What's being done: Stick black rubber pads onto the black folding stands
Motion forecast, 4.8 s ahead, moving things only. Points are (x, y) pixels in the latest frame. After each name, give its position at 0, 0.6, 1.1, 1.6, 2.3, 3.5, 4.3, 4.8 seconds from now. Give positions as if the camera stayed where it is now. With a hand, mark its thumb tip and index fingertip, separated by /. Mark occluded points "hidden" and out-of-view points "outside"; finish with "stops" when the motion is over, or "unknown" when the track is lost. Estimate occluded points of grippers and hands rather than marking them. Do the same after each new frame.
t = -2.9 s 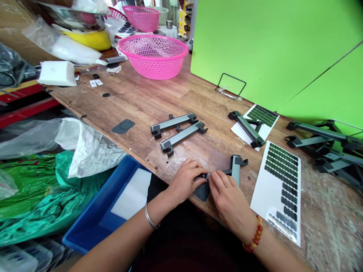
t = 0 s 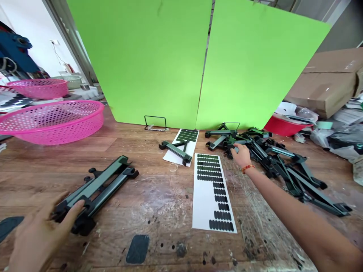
black and grey folding stand: hidden hidden (197, 159) (151, 211) (161, 222) (161, 222) (160, 212) (159, 212)
small black rubber pad: hidden hidden hidden hidden (217, 216) (222, 211) (183, 221) (182, 221)
right hand: (231, 148)/(231, 145) (232, 128)/(233, 129) (215, 169)/(214, 174) (184, 222)/(186, 227) (219, 215)/(218, 219) (221, 211)/(224, 214) (186, 223)/(188, 225) (185, 223)/(187, 224)

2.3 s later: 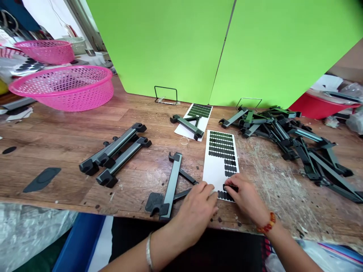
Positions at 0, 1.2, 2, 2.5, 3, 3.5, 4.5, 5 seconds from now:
black and grey folding stand: (173, 185) (173, 185) (171, 177) (171, 176) (171, 177) (171, 177) (170, 186) (170, 186)
small black rubber pad: (225, 187) (231, 182) (193, 186) (192, 186) (193, 188) (193, 187) hidden hidden
left hand: (215, 208)/(219, 197) (221, 208)/(226, 198) (187, 196)/(191, 194) (186, 196)/(191, 194) (188, 201)/(194, 193) (188, 200)/(194, 194) (204, 203)/(211, 195) (219, 209)/(227, 200)
right hand: (227, 186)/(226, 189) (231, 182)/(233, 185) (196, 188)/(198, 190) (195, 188)/(196, 189) (199, 186)/(194, 190) (201, 190)/(191, 190) (232, 189)/(231, 191) (231, 190)/(232, 193)

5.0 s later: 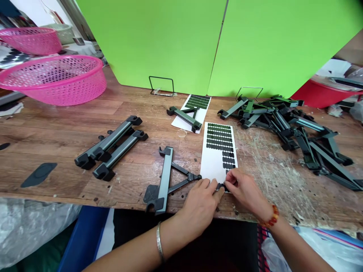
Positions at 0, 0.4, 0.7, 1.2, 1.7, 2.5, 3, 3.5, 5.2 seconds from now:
black and grey folding stand: (167, 178) (163, 172) (175, 170) (174, 186) (169, 192) (170, 191) (168, 180) (171, 171) (167, 174)
small black rubber pad: (225, 184) (220, 174) (196, 162) (151, 182) (140, 186) (143, 186) (142, 187) hidden hidden
left hand: (216, 200)/(224, 190) (191, 176)/(193, 174) (151, 163)/(150, 158) (147, 192)/(146, 181) (145, 192)/(146, 183) stops
right hand: (229, 181)/(229, 184) (222, 173)/(224, 168) (199, 163)/(201, 165) (154, 181)/(156, 184) (143, 185)/(145, 187) (146, 185)/(146, 189) (146, 185)/(142, 191) (156, 201)/(144, 189) (142, 153)/(145, 150)

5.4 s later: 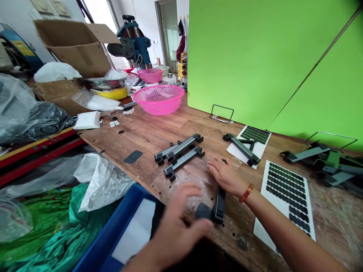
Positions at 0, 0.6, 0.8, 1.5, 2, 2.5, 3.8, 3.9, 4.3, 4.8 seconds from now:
black and grey folding stand: (220, 198) (217, 199) (202, 173) (167, 142) stops
black and grey folding stand: (242, 148) (242, 148) (242, 148) (241, 145) (230, 166) (224, 192) (221, 184) stops
small black rubber pad: hidden hidden hidden hidden hidden (296, 219) (246, 203) (243, 204) (242, 204) (240, 205)
left hand: (200, 226)/(194, 192) (224, 218)/(213, 187) (201, 192)/(199, 171) (164, 136)/(160, 137) (211, 170)/(210, 175) (228, 190)/(234, 178) (232, 213)/(239, 210) stops
right hand: (208, 166)/(205, 166) (197, 165)/(200, 154) (231, 158)/(225, 149) (250, 160)/(253, 149) (237, 189)/(239, 176) (299, 224)/(293, 225) (249, 204)/(250, 205) (248, 205)/(248, 206) (246, 205)/(246, 208) (244, 206)/(245, 208)

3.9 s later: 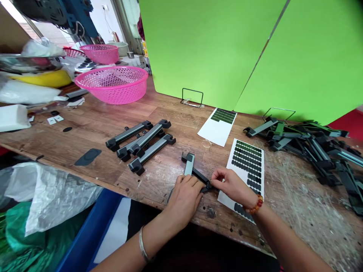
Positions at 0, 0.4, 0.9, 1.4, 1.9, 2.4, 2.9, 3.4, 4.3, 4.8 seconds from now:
black and grey folding stand: (191, 169) (190, 170) (190, 169) (190, 169) (190, 169) (200, 176) (193, 177) (194, 173) (193, 186) (194, 186)
small black rubber pad: hidden hidden hidden hidden hidden (250, 177) (249, 179) (209, 177) (170, 169) (170, 170)
left hand: (201, 194)/(208, 189) (201, 194)/(207, 190) (201, 193)/(207, 189) (201, 192)/(206, 190) (200, 192)/(205, 190) (192, 173)/(190, 167) (244, 221)/(247, 202) (197, 193)/(200, 193) (173, 190)/(179, 180) (173, 189)/(180, 180)
right hand: (214, 182)/(214, 184) (213, 183)/(213, 186) (212, 184)/(213, 185) (218, 194)/(207, 187) (216, 195)/(206, 184) (254, 181)/(252, 182) (251, 182)/(253, 184) (210, 175)/(212, 177) (172, 167)/(173, 168) (174, 169)/(174, 170)

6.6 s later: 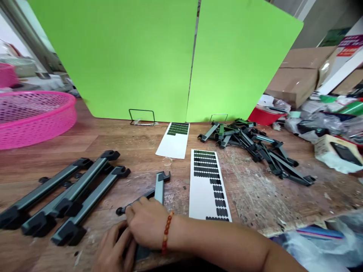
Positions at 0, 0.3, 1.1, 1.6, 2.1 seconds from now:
black and grey folding stand: (158, 196) (157, 209) (160, 210) (165, 212) (131, 213)
left hand: (135, 239)/(138, 228) (138, 236)/(140, 218) (162, 227)/(152, 221) (165, 234)/(161, 211) (124, 244)/(124, 220)
right hand: (130, 227)/(131, 219) (183, 193)/(180, 194) (218, 189)/(216, 188) (171, 198)/(164, 189) (134, 195)/(121, 195)

